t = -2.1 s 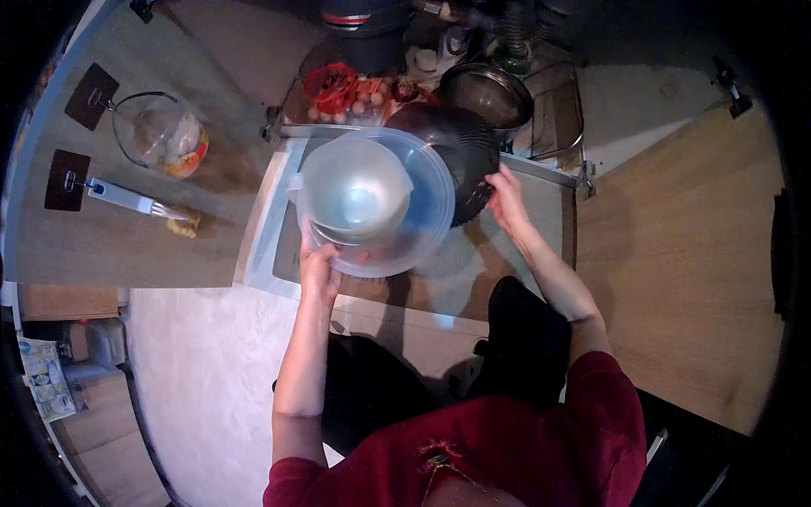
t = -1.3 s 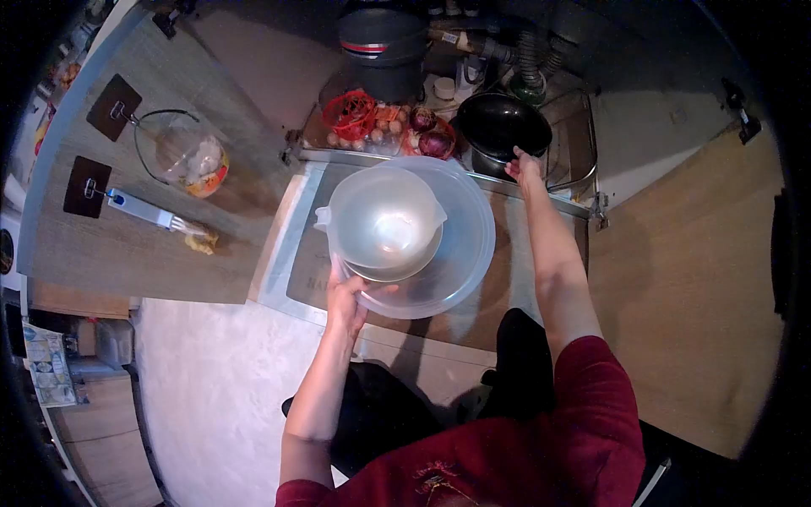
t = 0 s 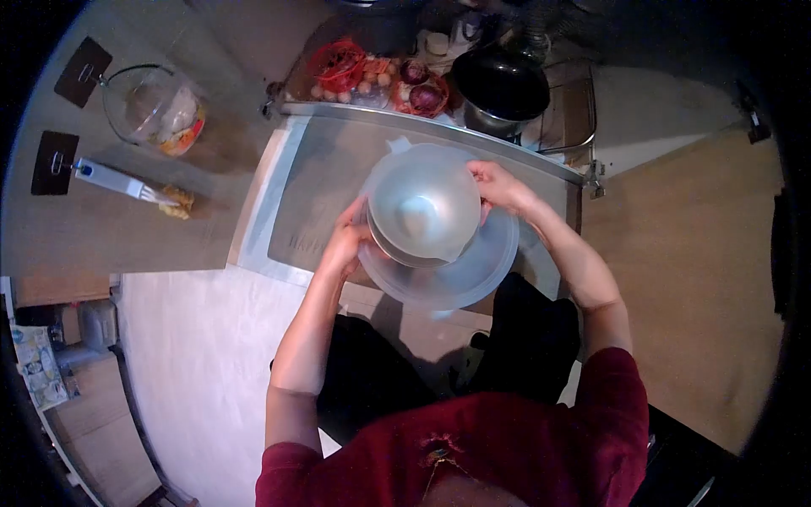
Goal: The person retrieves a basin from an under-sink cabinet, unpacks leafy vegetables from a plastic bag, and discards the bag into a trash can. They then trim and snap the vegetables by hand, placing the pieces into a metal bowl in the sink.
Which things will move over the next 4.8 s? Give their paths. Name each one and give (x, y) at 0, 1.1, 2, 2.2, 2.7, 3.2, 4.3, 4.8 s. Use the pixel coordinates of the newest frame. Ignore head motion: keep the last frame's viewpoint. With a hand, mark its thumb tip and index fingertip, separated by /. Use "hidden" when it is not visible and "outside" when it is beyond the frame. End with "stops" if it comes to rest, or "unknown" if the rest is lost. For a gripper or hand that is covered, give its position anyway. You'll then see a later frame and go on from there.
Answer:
large clear plastic basin: (440, 231) (411, 187) (338, 181) (339, 200) (168, 187) hidden hidden hidden
translucent jug nested in a small metal bowl: (424, 205) (493, 89) stops
wooden cabinet door with hooks: (137, 158) (137, 158) (137, 158) (137, 158) (137, 158) (137, 158) (139, 123) (198, 41)
left hand: (375, 233)/(379, 189) (346, 229)/(329, 180) (292, 262)/(260, 210) (293, 281)/(261, 234) (136, 406)/(124, 296) unknown
right hand: (462, 188)/(456, 184) (512, 107)/(511, 109) (432, 169)/(443, 135) (439, 189)/(448, 154) (440, 19)/outside unknown

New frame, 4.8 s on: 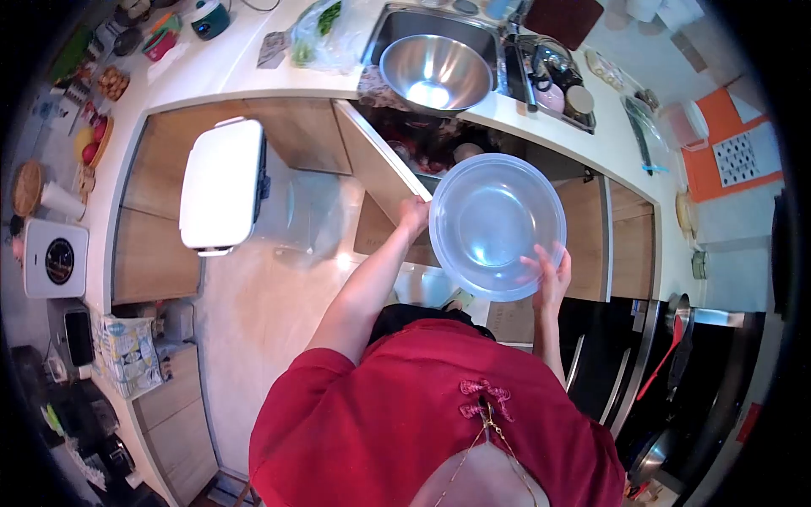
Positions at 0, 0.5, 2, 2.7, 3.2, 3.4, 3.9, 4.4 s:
large clear plastic basin: (497, 227) (544, 226) (488, 223) (446, 216) (414, 198) (395, 182) (377, 99) (355, 38)
wooden cabinet door with hooks: (378, 161) (408, 151) (410, 134) (410, 134) (410, 134) (410, 134) hidden hidden
plain wooden cabinet door: (585, 236) (585, 236) (550, 229) (530, 179) (525, 170) (525, 170) (525, 170) hidden
large stainless steel bowl: (435, 74) (435, 74) (435, 74) (435, 74) (435, 74) (435, 74) (437, 75) (431, 41)
left hand: (433, 202)/(430, 208) (479, 153)/(472, 151) (448, 250)/(432, 219) (420, 258)/(388, 238) (375, 240)/(356, 211) (355, 228)/(339, 198) (344, 139)/(325, 124) (339, 67)/(313, 70)
right hand: (545, 254)/(554, 242) (583, 252)/(591, 244) (574, 247)/(574, 252) (508, 159)/(514, 157) (502, 168)/(496, 162) (490, 148)/(489, 143) (475, 87)/(483, 81) (470, 49)/(478, 44)

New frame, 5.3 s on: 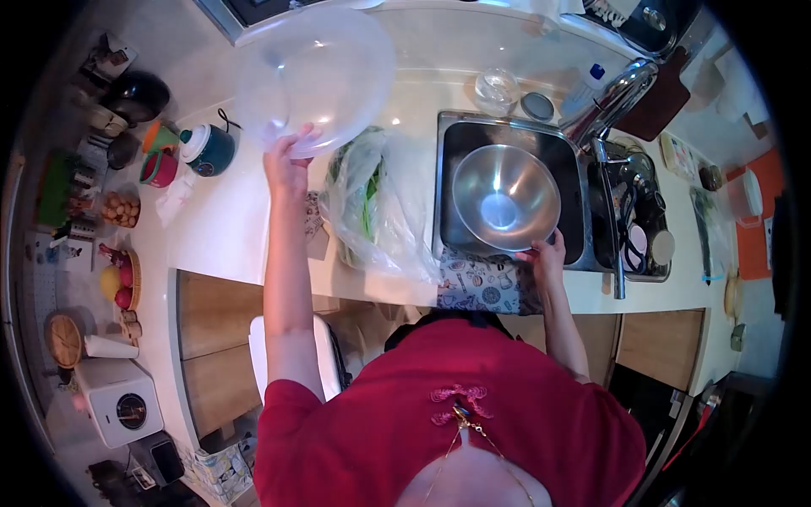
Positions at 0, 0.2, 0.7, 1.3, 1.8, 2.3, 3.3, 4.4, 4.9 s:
large clear plastic basin: (314, 82) (322, 98) (361, 98) (419, 112) (406, 117) stops
clear plastic bag: (378, 209) (378, 209) (378, 209) (378, 209) (378, 209) (378, 209) (371, 215) (444, 231) (445, 249)
bunch of leafy greens: (360, 196) (360, 196) (360, 196) (360, 196) (360, 196) (360, 196) (360, 196) (410, 221) (440, 233)
left hand: (293, 135)/(276, 124) (306, 133)/(306, 129) (333, 117)/(324, 113) (387, 119)/(378, 130) (349, 128)/(340, 123) (385, 255)/(377, 243) (366, 262)/(367, 257) (435, 253)/(431, 256) (339, 271)/(341, 265)
right hand: (536, 241)/(548, 224) (539, 245)/(551, 229) (531, 240)/(544, 226) (527, 239)/(543, 228) (533, 231)/(547, 219) (526, 220)/(529, 216) (377, 234)/(372, 231) (445, 230)/(425, 237) (483, 243)/(456, 240)

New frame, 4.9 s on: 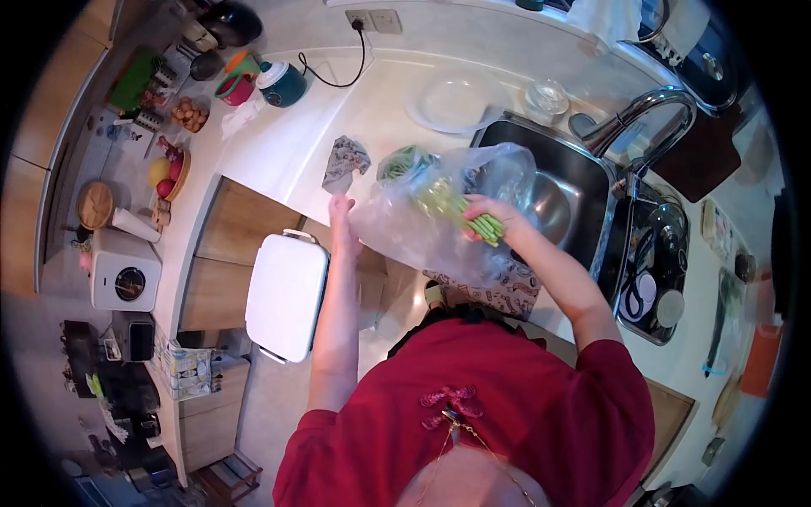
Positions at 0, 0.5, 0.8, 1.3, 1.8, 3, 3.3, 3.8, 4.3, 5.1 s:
clear plastic bag: (437, 209) (465, 196) (437, 198) (380, 148) (369, 134) (340, 175) (351, 189) (320, 227) (331, 237) (355, 219)
bunch of leafy greens: (437, 194) (442, 187) (434, 181) (405, 191) (399, 176) (404, 160) (405, 148) stops
left hand: (344, 199)/(348, 197) (388, 166)/(393, 169) (374, 156)/(375, 152) (330, 88)/(327, 87) (391, 135)/(400, 124) (341, 207)/(333, 178) (341, 234)/(333, 225) (302, 270)/(296, 253) (323, 269)/(313, 247) (311, 318)/(303, 308)
right hand: (469, 210)/(448, 203) (482, 220)/(459, 195) (480, 221)/(462, 189) (456, 237)/(434, 202) (452, 209)/(428, 190) (413, 215)/(417, 179) (415, 206)/(416, 166) (427, 203)/(430, 164) (397, 250)/(383, 222) (374, 181)/(367, 170)

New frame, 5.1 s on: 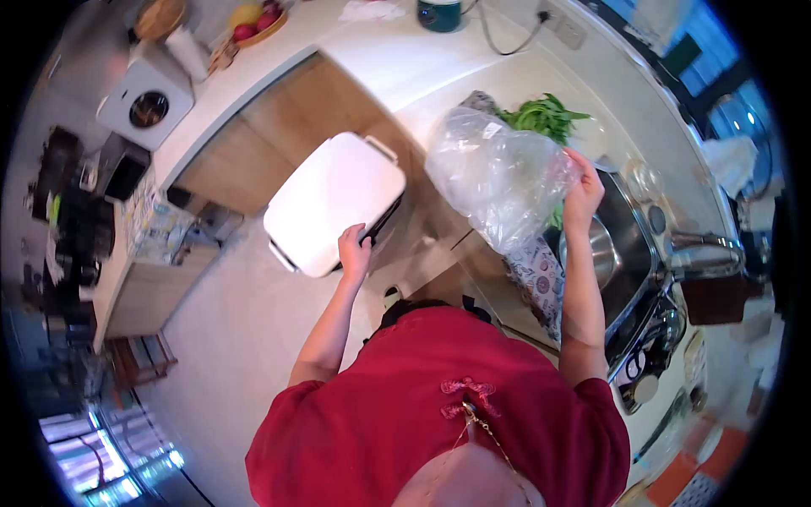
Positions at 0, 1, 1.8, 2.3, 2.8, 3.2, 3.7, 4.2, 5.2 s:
clear plastic bag: (498, 175) (460, 179) (332, 197) (306, 224) (325, 210) (327, 200) (327, 195) (333, 197) (340, 200)
white trash can lid: (335, 204) (335, 199) (274, 149) stops
left hand: (366, 240)/(363, 225) (337, 249)/(341, 225) (310, 261)/(281, 220) (251, 234)/(236, 224) (278, 220)/(270, 204) (291, 243)/(288, 205) (308, 240)/(280, 198) (297, 220)/(283, 211) (309, 223)/(299, 220)
right hand: (568, 163)/(567, 150) (524, 163)/(526, 150) (345, 144)/(337, 132) (331, 197)/(317, 179) (342, 181)/(330, 183) (371, 163)/(334, 149) (366, 165)/(336, 148) (367, 171)/(352, 161) (362, 162)/(365, 147)

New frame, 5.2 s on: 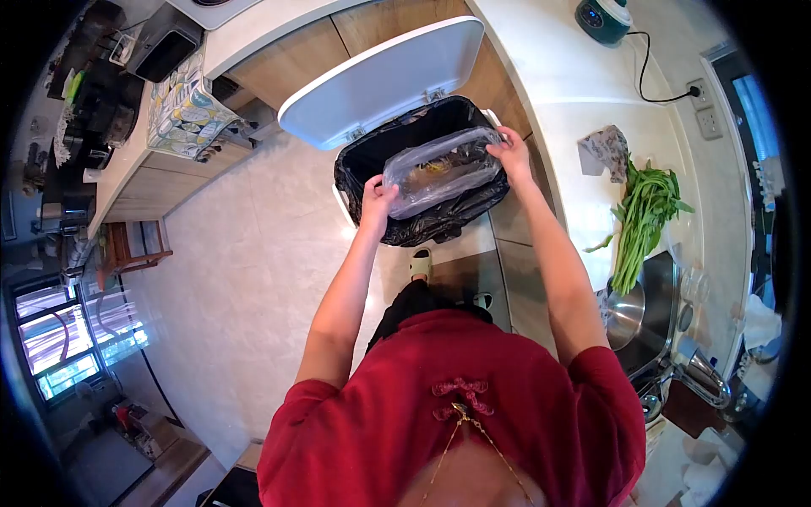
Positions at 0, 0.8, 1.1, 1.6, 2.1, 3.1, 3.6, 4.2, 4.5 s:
bunch of leafy greens: (644, 218) (644, 218) (644, 218) (644, 218) (644, 218) (642, 215) (661, 228) (678, 240) (678, 240)
single leafy green stalk: hidden hidden hidden hidden hidden hidden (646, 231) (657, 211) (713, 236)
left hand: (397, 185)/(383, 174) (428, 151)/(428, 140) (430, 161)/(428, 155) (562, 242)/(566, 238) (622, 286)/(618, 272) (619, 254)/(615, 246) (637, 257)/(633, 250) (658, 213)/(655, 218) (698, 258)/(697, 252)
right hand: (487, 146)/(494, 129) (469, 201)/(467, 178) (486, 179)/(485, 164) (597, 263)/(596, 255) (595, 331)/(601, 324) (633, 253)/(638, 244) (632, 264)/(638, 259) (620, 259)/(631, 240) (625, 260)/(639, 247)

